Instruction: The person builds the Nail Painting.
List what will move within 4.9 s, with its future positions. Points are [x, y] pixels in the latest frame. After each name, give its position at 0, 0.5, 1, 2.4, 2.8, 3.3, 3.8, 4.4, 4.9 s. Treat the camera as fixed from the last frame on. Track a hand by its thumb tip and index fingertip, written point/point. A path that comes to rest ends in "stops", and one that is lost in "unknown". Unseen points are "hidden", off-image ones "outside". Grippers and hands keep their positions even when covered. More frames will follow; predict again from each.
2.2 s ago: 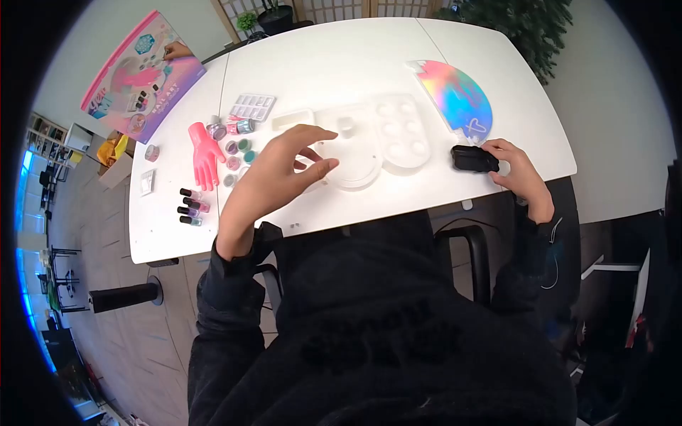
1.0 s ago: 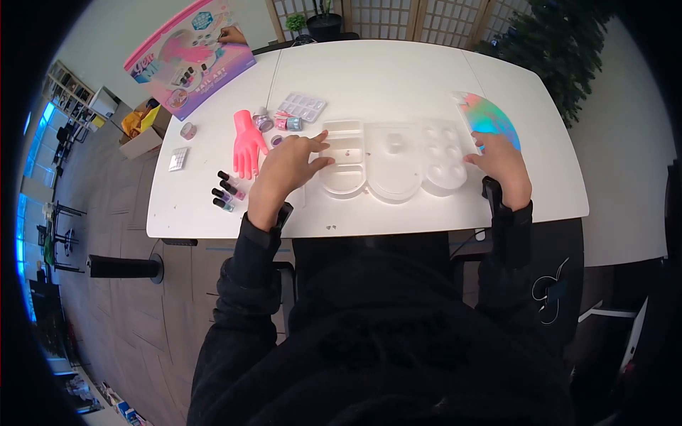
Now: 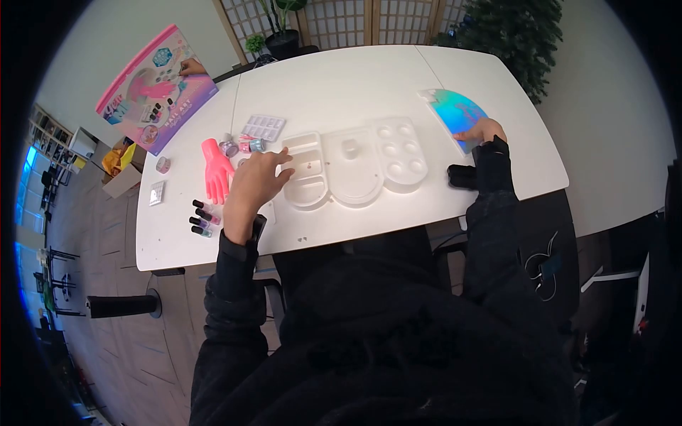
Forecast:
holographic semicircular backdrop: [456, 115] [450, 115] [382, 65] [346, 111] [347, 111] [343, 106] stops
pink practice hand: [216, 170] [216, 170] [216, 170] [216, 170] [216, 170] [216, 170] [215, 163] [210, 139] [350, 152]
left hand: [289, 169]/[286, 157] [291, 173]/[288, 154] [294, 171]/[290, 149] [308, 135]/[293, 134] [307, 134]/[295, 135] [265, 131]/[258, 119] [226, 164]/[222, 154] [234, 155]/[214, 127] [363, 172]/[358, 133]
right hand: [456, 136]/[476, 123] [457, 129]/[481, 117] [420, 64]/[428, 49] [397, 154]/[416, 103] [397, 180]/[408, 131] [400, 179]/[408, 130] [399, 178]/[408, 129] [391, 177]/[403, 130] [383, 179]/[396, 133]

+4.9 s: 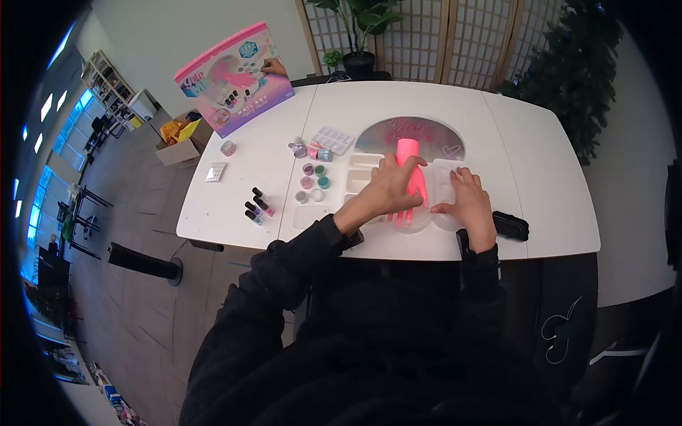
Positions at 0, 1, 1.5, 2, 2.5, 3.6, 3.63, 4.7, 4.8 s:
clear case of false nails: [332, 140] [332, 140] [332, 140] [332, 140] [338, 141] [365, 146] stops
left hand: [417, 201]/[419, 165] [426, 201]/[422, 166] [412, 197]/[411, 167] [340, 148]/[327, 134] [339, 157]/[336, 121] [358, 137]/[355, 125] [359, 138]/[356, 128] [292, 141]/[295, 138] [292, 140]/[294, 137]

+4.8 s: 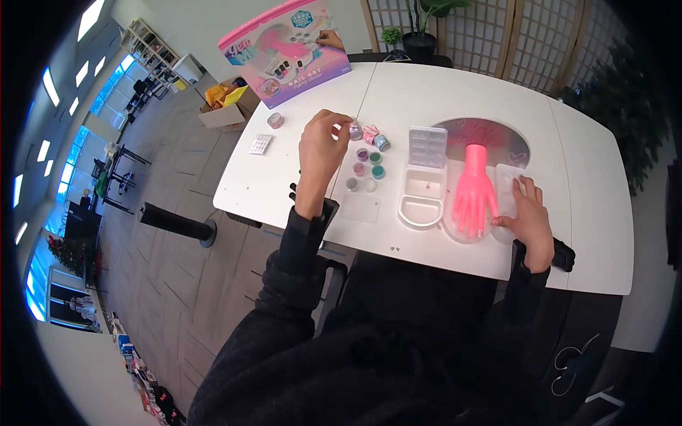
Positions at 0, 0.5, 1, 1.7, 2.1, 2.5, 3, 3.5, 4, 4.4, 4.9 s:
blue glitter bottle: [382, 143] [382, 143] [382, 149] [384, 149] [383, 150] [384, 151] [402, 171] [394, 160] [431, 189] stops
pink tweezers: [371, 130] [371, 130] [371, 130] [371, 130] [371, 130] [371, 130] [371, 130] [371, 130] [371, 130] [371, 130] [387, 129]
left hand: [349, 123]/[351, 120] [362, 132]/[364, 121] [375, 157]/[388, 138] [353, 142]/[363, 123] [378, 160]/[388, 142] [386, 157]/[392, 145] [412, 175]/[412, 163] [407, 164]/[402, 152] [430, 190]/[433, 179] [372, 119]/[377, 112] [379, 133]/[379, 124]

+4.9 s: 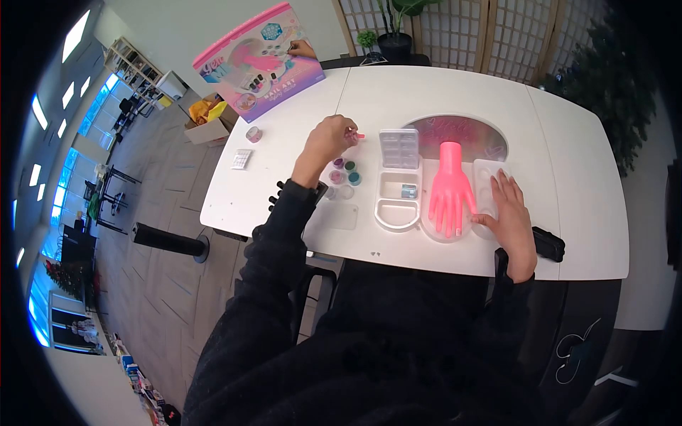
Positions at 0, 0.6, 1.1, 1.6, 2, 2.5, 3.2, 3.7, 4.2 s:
pink glitter bottle: [352, 137] [347, 143] [356, 162] [390, 186] stops
pink tweezers: [359, 135] [362, 195] [362, 195] [362, 195] [362, 195] [362, 195] [391, 155] [402, 165] [402, 164]
left hand: [353, 140]/[353, 130] [355, 145]/[352, 131] [359, 164]/[356, 154] [388, 186]/[395, 177] [386, 189]/[392, 183] [361, 183]/[364, 177] [390, 155]/[392, 146] [387, 157]/[392, 151] [379, 170]/[386, 160]

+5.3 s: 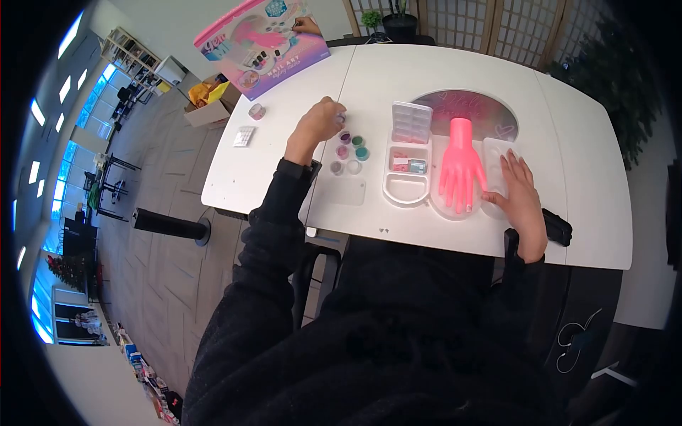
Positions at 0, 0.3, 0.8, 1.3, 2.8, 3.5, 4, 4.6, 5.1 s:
purple glitter bottle: [339, 119] [341, 120] [394, 141] [401, 154] stops
silver glitter bottle: [335, 105] [335, 105] [335, 105] [335, 105] [335, 105] [335, 105] [335, 105] [346, 108] [355, 111]
left hand: [340, 120]/[341, 107] [342, 126]/[344, 115] [396, 148]/[407, 131] [397, 160]/[401, 146] [400, 154]/[403, 148] [400, 156]/[402, 153] [397, 158]/[399, 157] [342, 127]/[343, 99] [358, 113]/[362, 105]

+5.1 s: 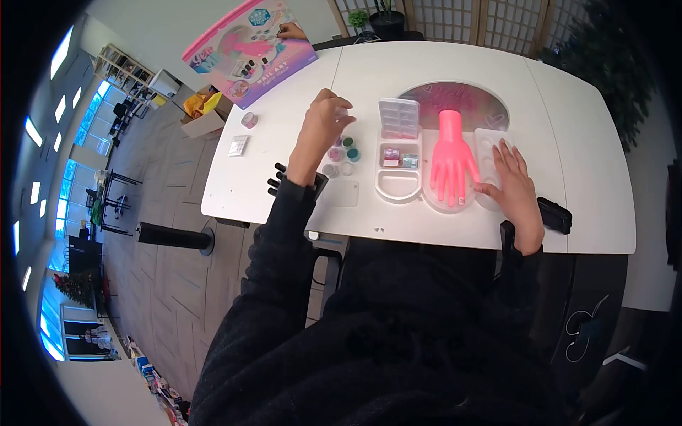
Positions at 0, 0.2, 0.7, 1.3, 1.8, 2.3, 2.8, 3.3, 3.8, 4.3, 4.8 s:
silver glitter bottle: [342, 113] [368, 123] [407, 150] stops
left hand: [346, 115]/[350, 106] [373, 132]/[377, 118] [403, 154]/[407, 139] [401, 155]/[404, 149] [407, 155]/[408, 149] [406, 162]/[411, 154] [402, 164]/[405, 159] [402, 163]/[406, 158] [398, 162]/[407, 155] [392, 160]/[402, 149] [391, 158]/[400, 147]

